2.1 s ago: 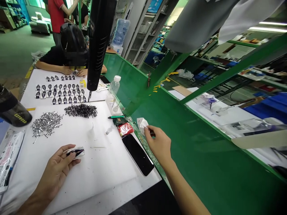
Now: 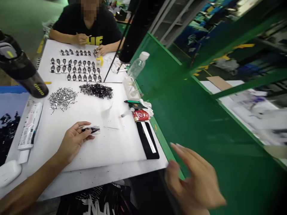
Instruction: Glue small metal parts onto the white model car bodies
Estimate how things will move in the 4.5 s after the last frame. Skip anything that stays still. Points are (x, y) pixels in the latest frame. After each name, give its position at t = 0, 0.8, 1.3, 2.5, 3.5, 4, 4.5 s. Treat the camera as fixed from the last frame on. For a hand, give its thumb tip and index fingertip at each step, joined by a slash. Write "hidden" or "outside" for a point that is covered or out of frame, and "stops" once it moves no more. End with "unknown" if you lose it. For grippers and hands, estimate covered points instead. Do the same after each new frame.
left hand: (92, 128)/(90, 123) (93, 130)/(90, 123) (93, 130)/(91, 123) (92, 132)/(91, 123) (89, 132)/(88, 122) (88, 131)/(89, 122) (83, 121)/(89, 122)

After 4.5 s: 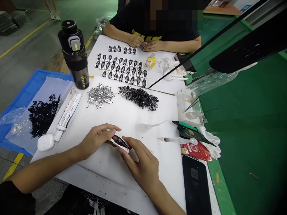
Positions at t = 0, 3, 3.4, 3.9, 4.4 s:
white model car body with black canopy: hidden (124, 160) (119, 147) (117, 146) (116, 145)
tiny silver metal part: hidden hidden hidden (109, 102) (123, 116)
left hand: (118, 130)/(122, 132) (134, 159)/(129, 154) (130, 146)/(124, 144) (130, 147)/(127, 150) (124, 136)/(125, 141)
right hand: (121, 147)/(122, 137) (110, 130)/(109, 122) (106, 105)/(104, 105) (109, 101)/(107, 102) (122, 119)/(120, 111)

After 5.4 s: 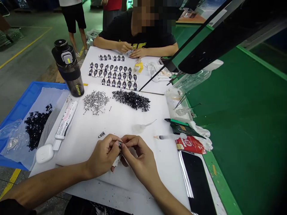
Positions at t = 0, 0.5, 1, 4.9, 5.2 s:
white model car body with black canopy: (117, 155) (119, 150) (118, 148) stops
translucent glue bottle with needle tip: (139, 128) (135, 130) (163, 183) (135, 133) (135, 133)
thin metal rod: hidden hidden hidden (134, 154) (133, 146)
left hand: (121, 142)/(123, 144) (122, 141)/(121, 140) (131, 156)/(123, 135) (125, 151)/(123, 137) (126, 151)/(125, 137)
right hand: (122, 144)/(127, 150) (132, 132)/(141, 121) (146, 171)/(165, 194) (139, 164)/(143, 164) (138, 149)/(144, 146)

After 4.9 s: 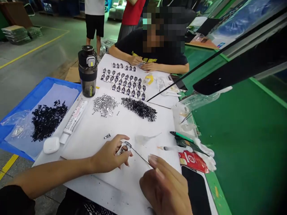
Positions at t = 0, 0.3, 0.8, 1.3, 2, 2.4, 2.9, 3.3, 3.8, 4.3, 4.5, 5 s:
white model car body with black canopy: (124, 149) (124, 149) (124, 149) (131, 164) (128, 157) (128, 158) (127, 158) (127, 158) (128, 157) (128, 156) (128, 155) (130, 155)
clear plastic syringe: (176, 149) (176, 149) (176, 149) (176, 149) (174, 147) (176, 154) (158, 155) (156, 156) (157, 158) (158, 165) (204, 186) (184, 170)
thin metal rod: (142, 158) (142, 150) (144, 149) hidden hidden hidden hidden hidden hidden hidden hidden hidden
left hand: (131, 154)/(130, 141) (132, 154)/(131, 141) (131, 151)/(131, 142) (138, 160)/(141, 154) (131, 146)/(135, 143) (133, 148)/(136, 147) (131, 147)/(136, 147) (128, 147)/(135, 147) (131, 146)/(135, 147) (132, 145)/(136, 145) (132, 144)/(135, 143) (133, 147)/(137, 143)
right hand: (144, 169)/(151, 167) (145, 154)/(156, 150) (152, 153)/(166, 149) (243, 120)/(246, 117) (171, 148)/(171, 147) (236, 158)/(166, 165) (183, 151)/(155, 156) (177, 149)/(152, 157) (178, 151)/(152, 157) (184, 162)/(147, 163) (264, 194)/(189, 165) (224, 169)/(183, 166)

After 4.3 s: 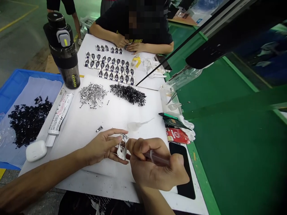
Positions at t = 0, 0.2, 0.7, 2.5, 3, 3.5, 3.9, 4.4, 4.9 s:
white model car body with black canopy: (122, 148) (122, 146) (124, 146) (125, 145) (124, 148) (124, 147) (118, 132) (121, 134) (120, 135)
clear plastic syringe: (155, 157) (204, 172) (182, 157) (234, 150) (178, 124) stops
small black car part: hidden hidden hidden hidden hidden (143, 104) (137, 115) (125, 135) (120, 134)
left hand: (125, 136)/(129, 134) (125, 135)/(128, 132) (126, 137)/(130, 131) (127, 135)/(131, 131) (127, 138)/(131, 133) (126, 136)/(131, 132) (117, 124)/(118, 116) (118, 127)/(120, 120) (120, 129)/(121, 122)
right hand: (181, 148)/(143, 155) (263, 169)/(185, 150) (222, 148)/(179, 151) (254, 133)/(220, 133) (141, 102)/(142, 102) (147, 108)/(142, 104) unknown

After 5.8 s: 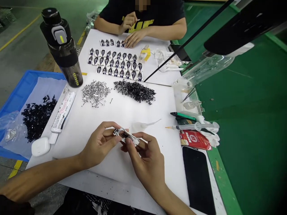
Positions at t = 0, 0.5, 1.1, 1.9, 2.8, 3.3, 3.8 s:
white model car body with black canopy: (126, 136) (127, 145) (125, 143) (124, 141) (124, 139) (125, 146) (281, 185)
left hand: (121, 137)/(121, 127) (121, 149)/(128, 143) (122, 145)/(125, 138) (123, 145)/(120, 140) (123, 142)/(117, 139) (124, 153)/(121, 143) (126, 157)/(131, 140)
right hand: (127, 140)/(133, 137) (136, 143)/(130, 135) (133, 141)/(133, 132) (134, 141)/(130, 133) (129, 140)/(127, 130) (131, 155)/(131, 138) outside

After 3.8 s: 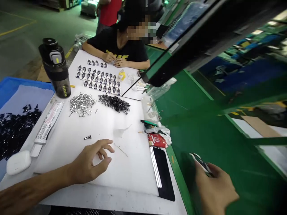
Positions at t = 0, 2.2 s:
left hand: (110, 158)/(114, 143) (117, 154)/(119, 145)
right hand: (202, 157)/(205, 164) (86, 131)/(84, 130)

